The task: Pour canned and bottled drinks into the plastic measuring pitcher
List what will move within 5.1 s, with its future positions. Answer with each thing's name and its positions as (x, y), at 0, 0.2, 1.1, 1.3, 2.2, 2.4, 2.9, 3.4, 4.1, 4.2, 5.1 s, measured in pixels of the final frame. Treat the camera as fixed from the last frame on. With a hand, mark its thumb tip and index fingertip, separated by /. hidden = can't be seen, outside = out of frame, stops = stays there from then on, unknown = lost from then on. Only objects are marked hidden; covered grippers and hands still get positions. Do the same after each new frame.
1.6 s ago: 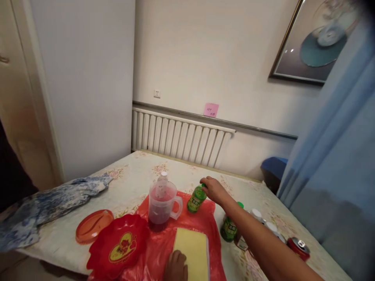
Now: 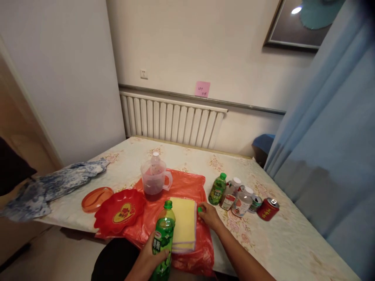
green tea bottle: (163, 238) (163, 237) (152, 232) (150, 233) (168, 238) (175, 238) (183, 242) (185, 244) stops
green bottle cap: (200, 210) (193, 205) hidden hidden (187, 208) stops
translucent plastic measuring pitcher: (154, 179) (154, 179) (153, 179) (154, 176) (207, 202) (223, 216) (234, 229) (235, 229) (235, 228) stops
left hand: (169, 247)/(168, 230) (168, 248)/(166, 230) (160, 236)/(160, 216) (160, 237)/(160, 217) (166, 258)/(166, 229) (172, 261)/(173, 231) (180, 263)/(181, 232) (181, 263)/(182, 233) (184, 260)/(182, 235) stops
right hand: (201, 213)/(197, 208) (195, 209)/(191, 206) (163, 171)/(164, 180) (166, 167)/(167, 175) (221, 176)/(231, 192) (236, 188)/(247, 203) (243, 204)/(256, 216) (240, 205)/(253, 217) (235, 208)/(252, 217) (234, 207)/(252, 217) (231, 207)/(249, 215)

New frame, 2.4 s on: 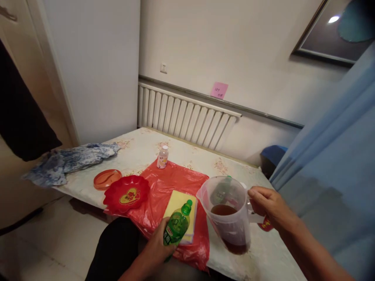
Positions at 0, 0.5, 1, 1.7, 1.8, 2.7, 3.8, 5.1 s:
green tea bottle: (177, 226) (184, 232) (186, 234) (186, 235) stops
translucent plastic measuring pitcher: (228, 214) (238, 228) (239, 229) (239, 227) (239, 227) (238, 225) stops
left hand: (172, 247)/(175, 220) (180, 250)/(183, 223) (180, 251)/(184, 224) (183, 249)/(183, 226) stops
right hand: (246, 189)/(255, 206) (252, 205)/(262, 219) (249, 206)/(259, 220) (244, 207)/(260, 220) (243, 207)/(260, 219) (241, 206)/(256, 217) (238, 206)/(256, 217) (235, 208)/(250, 217)

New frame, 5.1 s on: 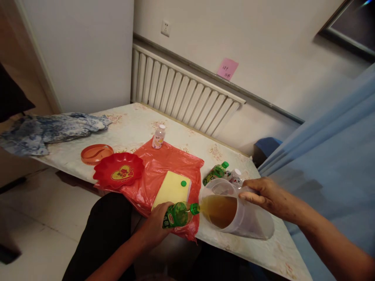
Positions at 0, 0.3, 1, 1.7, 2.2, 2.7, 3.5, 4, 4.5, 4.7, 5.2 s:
green tea bottle: (178, 215) (177, 215) (171, 210) (159, 211) (157, 208) (161, 213) (170, 212) (182, 219) (186, 223) (190, 217) (208, 209)
green bottle cap: (183, 183) (183, 183) (183, 183) (183, 183) (183, 183) (183, 183) (188, 182) (201, 200) (206, 203) (204, 197) (222, 196)
translucent plastic measuring pitcher: (234, 210) (234, 209) (217, 198) (177, 170) (158, 157) stops
left hand: (177, 224)/(176, 207) (176, 224)/(176, 207) (171, 223)/(171, 201) (168, 220)/(165, 203) (162, 221)/(161, 199) (162, 227)/(165, 204) (165, 231)/(172, 205) (180, 235)/(186, 209) (182, 237)/(190, 214) (185, 233)/(191, 208) (202, 222)/(205, 200)
right hand: (237, 193)/(249, 202) (237, 193)/(249, 202) (234, 175)/(241, 190) unknown

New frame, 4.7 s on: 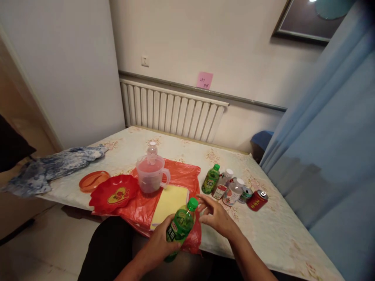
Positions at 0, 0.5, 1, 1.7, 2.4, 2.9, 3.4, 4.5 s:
green tea bottle: (181, 226) (202, 214) (239, 209) (250, 194) stops
green bottle cap: (193, 204) (211, 199) (249, 196) (259, 185) stops
left hand: (179, 244)/(183, 217) (197, 229)/(197, 207) (180, 205)/(179, 199) (173, 205)/(173, 200) (174, 206)/(173, 200) (173, 206)/(172, 200) (174, 205)/(174, 201) (119, 210)/(121, 203)
right hand: (196, 217)/(194, 196) (195, 224)/(199, 210) (234, 212)/(238, 208) (248, 198)/(250, 191) (245, 209)/(248, 203) (245, 210)/(247, 204) (245, 211)/(247, 205) (244, 217)/(246, 216)

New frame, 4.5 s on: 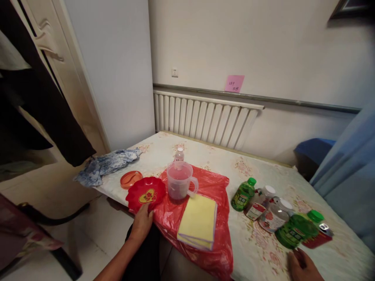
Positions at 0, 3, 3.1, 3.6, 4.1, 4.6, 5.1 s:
clear bottle with lemon label: (179, 156) (199, 158) (204, 161) (209, 221) (203, 236) (196, 253) (183, 242)
white bottle cap: (180, 149) (206, 152) (211, 155) (228, 211) (227, 241) (219, 224) (206, 205)
left hand: (151, 210)/(152, 203) (172, 210)/(177, 211) (172, 210)/(176, 211) (197, 238)/(192, 210) unknown
right hand: (292, 250)/(295, 250) (204, 153)/(202, 150) (209, 156)/(207, 152) (223, 211)/(217, 205) (223, 245)/(217, 239) (218, 226)/(213, 219) (203, 204)/(204, 195)

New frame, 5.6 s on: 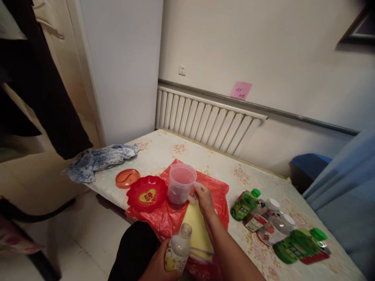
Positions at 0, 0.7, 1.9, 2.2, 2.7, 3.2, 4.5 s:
translucent plastic measuring pitcher: (182, 184) (188, 170) (270, 267) (277, 269) (280, 272) (280, 273) (278, 270)
clear bottle with lemon label: (178, 251) (173, 249) (203, 259) (205, 262) (209, 265) (209, 265) (206, 265)
left hand: (175, 274)/(179, 241) (171, 270)/(175, 239) outside/(199, 242) outside/(201, 244) outside/(203, 248) stops
right hand: (195, 184)/(194, 192) (203, 168)/(203, 177) (292, 250)/(311, 264) (292, 252)/(314, 271) (290, 257)/(315, 273) (288, 261)/(311, 274) (283, 257)/(304, 269)

